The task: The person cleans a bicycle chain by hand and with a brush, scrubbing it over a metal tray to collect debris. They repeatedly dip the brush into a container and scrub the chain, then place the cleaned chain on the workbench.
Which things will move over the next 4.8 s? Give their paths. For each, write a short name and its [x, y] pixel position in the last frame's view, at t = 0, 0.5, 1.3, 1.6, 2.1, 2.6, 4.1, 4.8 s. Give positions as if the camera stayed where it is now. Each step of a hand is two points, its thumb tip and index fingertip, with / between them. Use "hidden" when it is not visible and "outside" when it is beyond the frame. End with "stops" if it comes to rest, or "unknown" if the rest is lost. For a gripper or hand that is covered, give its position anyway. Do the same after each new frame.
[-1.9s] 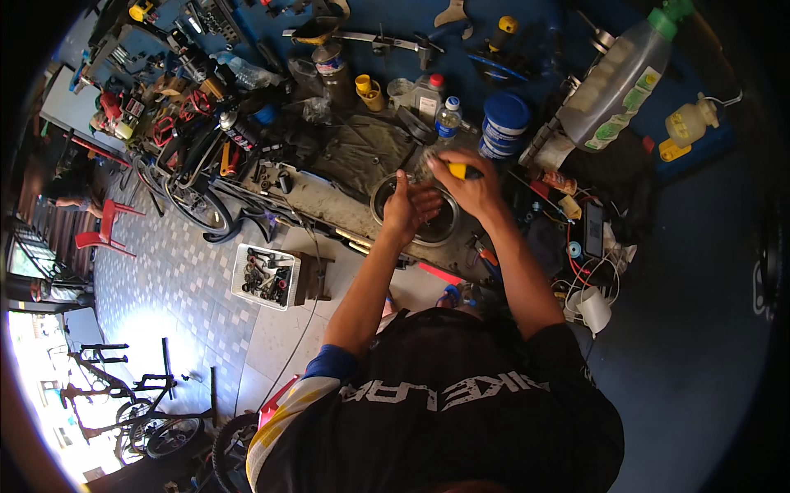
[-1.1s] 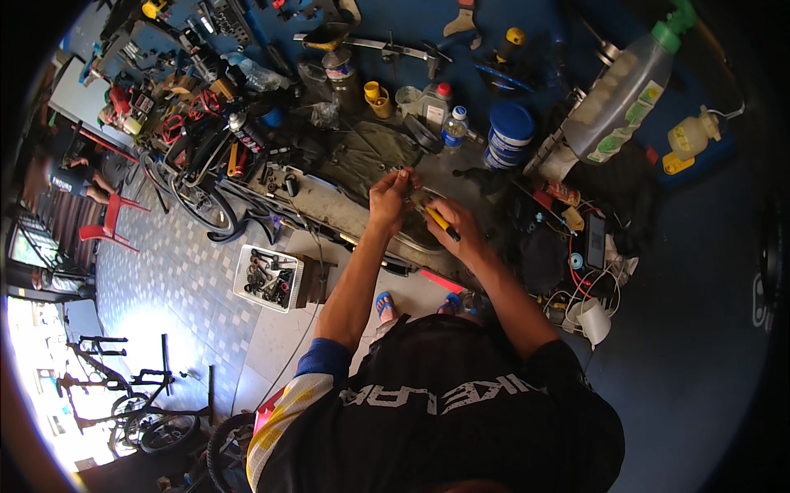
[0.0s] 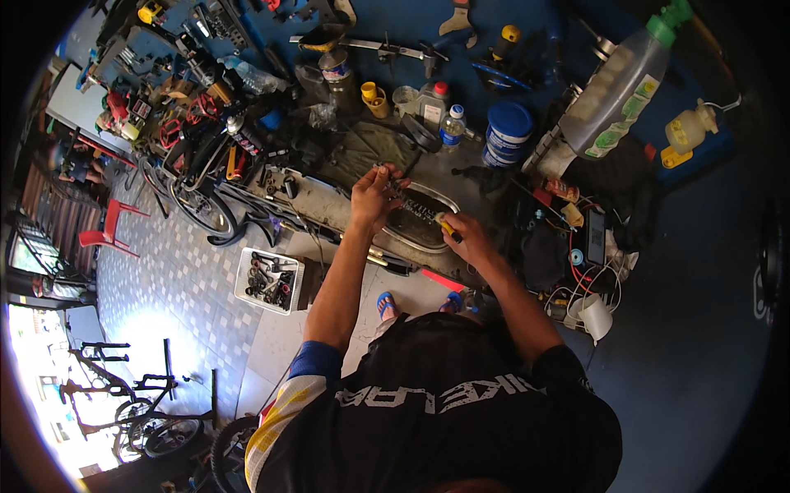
yellow-handled brush: [448, 228] [434, 221] [422, 215] [422, 216] [437, 219] [448, 220] [433, 210] [432, 210]
bicycle chain: [402, 197] [403, 193] [400, 203] [397, 199] [418, 204] [418, 201] [396, 177] [403, 188]
left hand: [384, 166]/[393, 168] [388, 171]/[406, 176] [386, 175]/[402, 179] [387, 176]/[403, 181] [411, 180]/[419, 181] [401, 165]/[409, 163] [395, 168]/[399, 159] [390, 166]/[403, 172]
right hand: [443, 231]/[442, 220] [423, 221]/[425, 208] [410, 213]/[411, 200] [413, 218]/[413, 204] [414, 201]/[416, 183] [441, 223]/[440, 212] [424, 208]/[423, 194] [420, 207]/[419, 190]

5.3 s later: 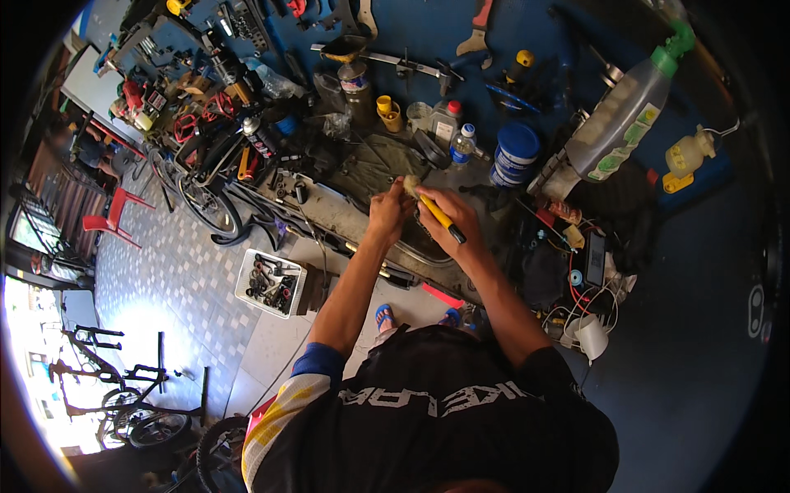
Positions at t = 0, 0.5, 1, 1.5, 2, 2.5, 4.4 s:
yellow-handled brush: [432, 207] [442, 223] [450, 235] [449, 234] [436, 213] [438, 230] [440, 221]
left hand: [396, 179]/[408, 184] [408, 181]/[417, 186] [398, 176]/[413, 177] [397, 173]/[415, 176] [398, 180]/[415, 184] [395, 180]/[411, 186] [404, 191]/[419, 196]
right hand: [424, 213]/[423, 195] [422, 209]/[426, 197] [441, 234]/[444, 224] [438, 234]/[438, 219] [423, 210]/[425, 195] [426, 230]/[428, 216] [429, 222]/[426, 202]

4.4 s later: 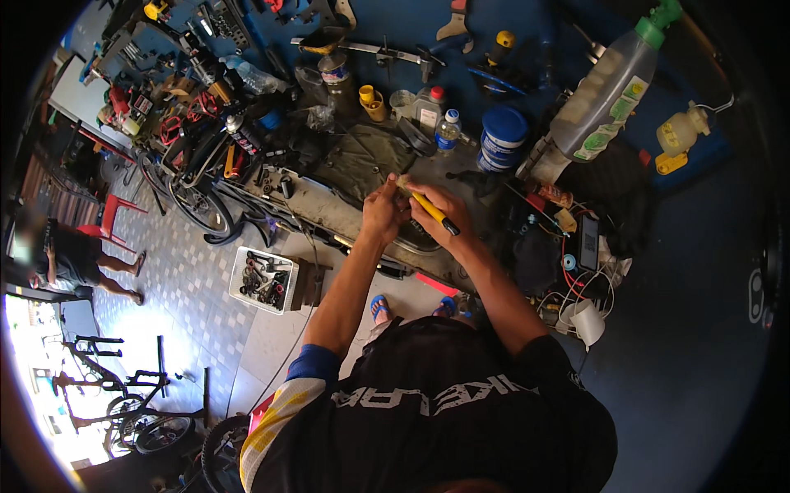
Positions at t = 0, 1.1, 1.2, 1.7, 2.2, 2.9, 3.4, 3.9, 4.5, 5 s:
yellow-handled brush: [427, 205] [440, 222] [442, 218] [433, 222] [440, 205] [434, 216] [432, 211] [446, 215] [435, 221] [447, 209]
bicycle chain: [400, 201] [402, 191] [406, 199] [414, 205] [411, 205] [404, 181] [403, 183] [409, 196] [418, 211] [414, 203]
left hand: [390, 175]/[406, 180] [380, 160]/[397, 169] [378, 161]/[394, 167] [396, 171]/[407, 169] [387, 165]/[400, 165] [391, 160]/[406, 165] [393, 162]/[410, 169] [384, 162]/[400, 167] [400, 175]/[407, 171] [388, 167]/[404, 170]
right hand: [415, 206]/[412, 186] [427, 219]/[425, 205] [426, 213]/[423, 200] [426, 218]/[431, 212] [429, 208]/[428, 192] [421, 211]/[421, 198] [419, 207]/[418, 193] [429, 214]/[431, 205] [433, 221]/[432, 208] [436, 213]/[439, 200]

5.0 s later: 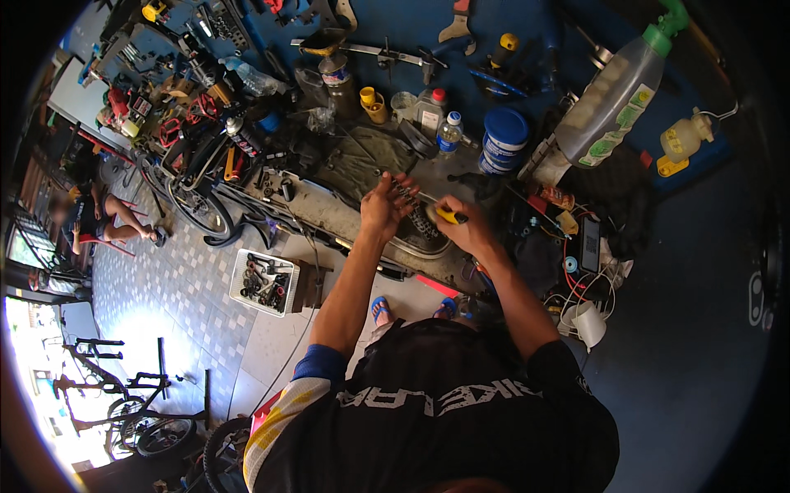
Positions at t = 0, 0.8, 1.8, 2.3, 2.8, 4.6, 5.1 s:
yellow-handled brush: [447, 214] [434, 216] [419, 179] [417, 163] [411, 158] [441, 238] [441, 238]
bicycle chain: [413, 210] [407, 202] [418, 229] [414, 239] [415, 235] [393, 162] [378, 107]
left hand: [387, 174]/[403, 177] [387, 166]/[403, 173] [414, 216]/[414, 197] [416, 228]/[408, 206] [416, 228]/[405, 204] [347, 142]/[352, 135] [401, 178]/[391, 148]
right hand: [436, 219]/[439, 206] [423, 215]/[424, 201] [406, 189]/[412, 183] [406, 178]/[410, 173] [404, 173]/[411, 169] [409, 145]/[421, 143] [385, 59]/[403, 63]

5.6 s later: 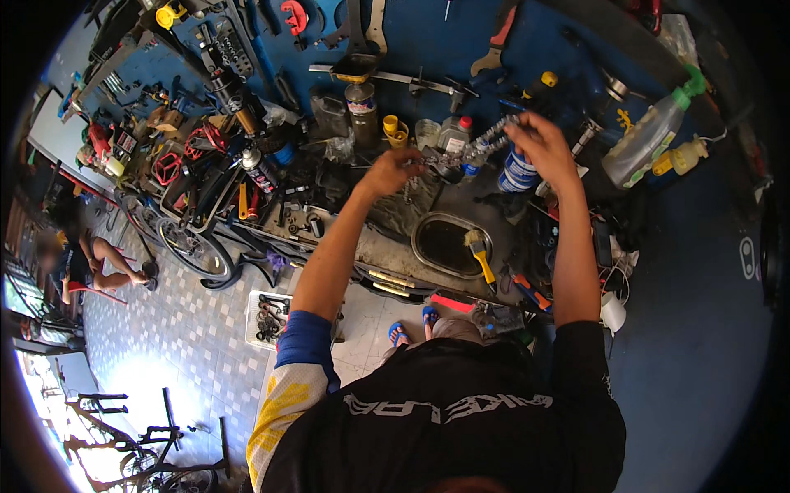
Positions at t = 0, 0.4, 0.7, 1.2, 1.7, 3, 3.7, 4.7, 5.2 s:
bicycle chain: [462, 153] [415, 145] [401, 137] [398, 163] [406, 165] stops
left hand: [426, 168]/[421, 157] [404, 134]/[403, 125] [388, 129]/[388, 119] [372, 154]/[377, 149] [381, 170]/[384, 154] [320, 177]/[310, 175] [373, 254]/[371, 235] [404, 298]/[402, 293] [396, 316]/[393, 313]
right hand: [503, 132]/[508, 135] [446, 196]/[444, 183] [473, 213]/[470, 201] [492, 219]/[489, 209] [487, 223]/[484, 211] [440, 241]/[438, 229] [408, 271]/[407, 258] [539, 263]/[542, 249] [492, 274]/[492, 258]

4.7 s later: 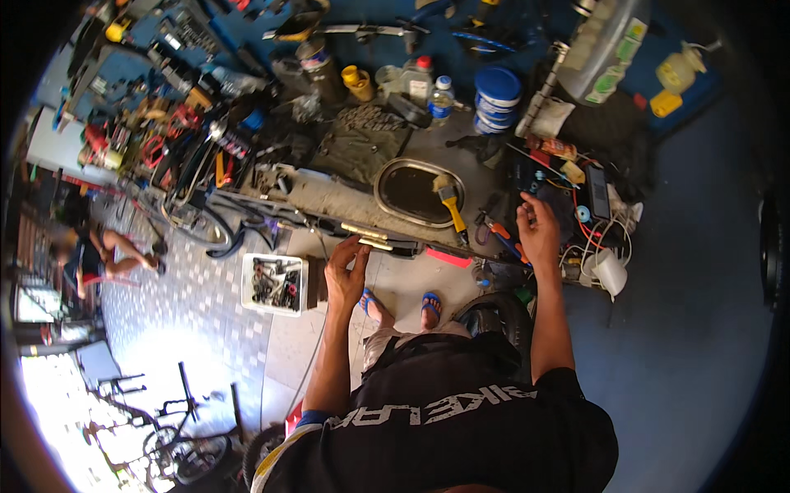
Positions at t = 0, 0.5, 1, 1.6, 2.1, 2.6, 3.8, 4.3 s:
yellow-handled brush: [451, 203] [451, 203] [451, 203] [446, 179] [447, 185] [453, 185] [441, 202] [442, 177]
left hand: [365, 249]/[365, 244] [361, 268]/[359, 265] [389, 209]/[389, 199] [397, 182]/[397, 177] [409, 182]/[410, 178] [400, 174]/[402, 170] [389, 174]/[391, 168] [399, 177]/[401, 169]
right hand: [518, 209]/[521, 194] [463, 222]/[463, 205] [453, 241]/[463, 209] [457, 184]/[462, 177] [440, 188]/[451, 181] [442, 184]/[448, 180] [430, 202]/[438, 192] [419, 171]/[424, 172]

